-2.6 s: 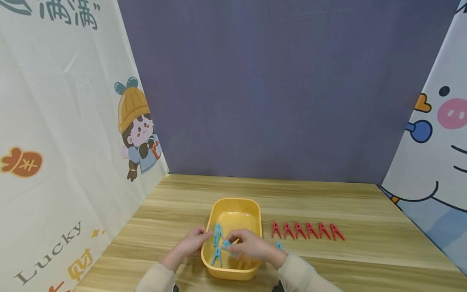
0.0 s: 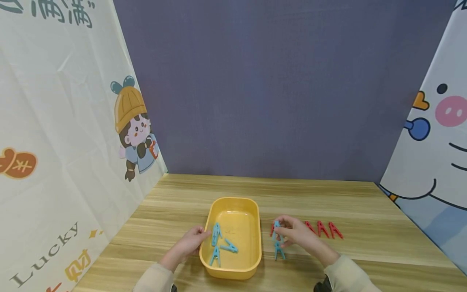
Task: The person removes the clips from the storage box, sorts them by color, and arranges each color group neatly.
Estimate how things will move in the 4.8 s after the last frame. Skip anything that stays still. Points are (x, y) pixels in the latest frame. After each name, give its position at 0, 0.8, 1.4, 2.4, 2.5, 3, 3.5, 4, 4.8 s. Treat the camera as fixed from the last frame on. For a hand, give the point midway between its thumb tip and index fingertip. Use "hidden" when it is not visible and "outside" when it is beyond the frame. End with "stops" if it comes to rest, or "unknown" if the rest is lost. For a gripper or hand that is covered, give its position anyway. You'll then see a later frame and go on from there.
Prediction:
light blue clothespin: (278, 230) (286, 232) (291, 236) (292, 246) stops
right hand: (276, 229) (285, 228) (290, 234) (291, 245) (291, 246) (291, 247) (292, 238) (284, 222) (272, 207)

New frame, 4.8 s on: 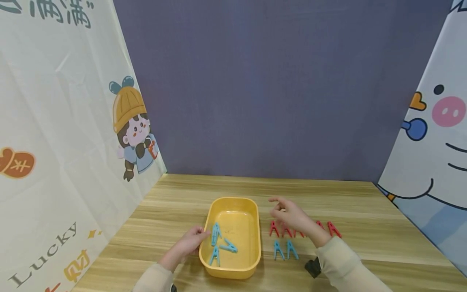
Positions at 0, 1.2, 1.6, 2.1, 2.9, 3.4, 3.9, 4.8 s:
light blue clothespin: (229, 247) (229, 247) (229, 247) (229, 247) (229, 247) (229, 247) (225, 250) (236, 237)
right hand: (270, 206) (248, 212) (241, 220) (234, 233) (228, 242) (228, 248) (228, 254) (233, 240)

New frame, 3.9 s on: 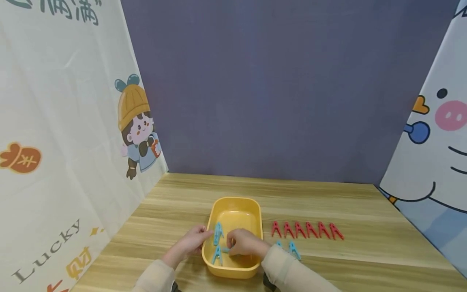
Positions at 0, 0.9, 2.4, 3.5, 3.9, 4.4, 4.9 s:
light blue clothespin: (228, 250) (240, 237) (278, 230) (297, 232) (303, 233) (307, 236) (308, 241)
right hand: (231, 254) (237, 240) (271, 229) (291, 230) (299, 230) (305, 231) (307, 238)

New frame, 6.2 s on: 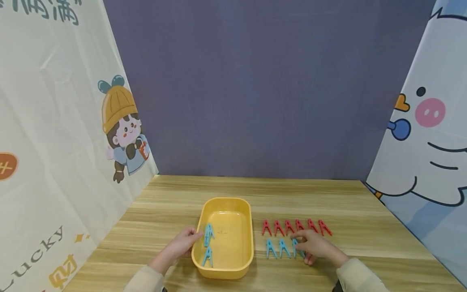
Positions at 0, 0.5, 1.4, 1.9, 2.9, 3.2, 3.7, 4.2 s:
right hand: (295, 245) (294, 234) (275, 216) (260, 211) (234, 220) (228, 224) (217, 234) (209, 246)

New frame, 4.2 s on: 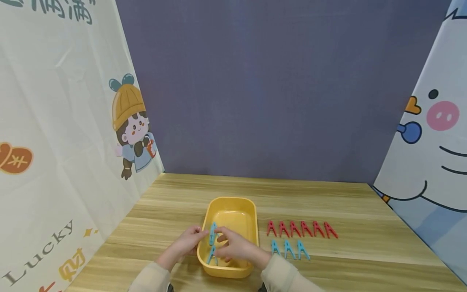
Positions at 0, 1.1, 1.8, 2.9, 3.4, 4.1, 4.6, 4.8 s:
light blue clothespin: (212, 255) (209, 257) (208, 259) (213, 254) (224, 242) (244, 227) (261, 226) (266, 224)
right hand: (215, 245) (210, 256) (208, 258) (210, 252) (220, 234) (242, 222) (259, 220) (265, 218)

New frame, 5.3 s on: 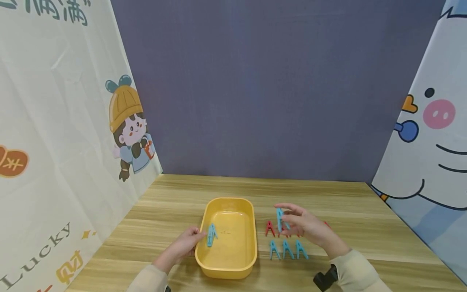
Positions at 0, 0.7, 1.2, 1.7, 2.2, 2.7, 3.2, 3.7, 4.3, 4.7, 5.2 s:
light blue clothespin: (281, 218) (298, 219) (305, 223) (309, 228) (311, 235) (313, 243) (313, 246) stops
right hand: (280, 213) (296, 213) (302, 218) (308, 224) (310, 232) (313, 242) (312, 245) (313, 246) (311, 227) (296, 212) (274, 200)

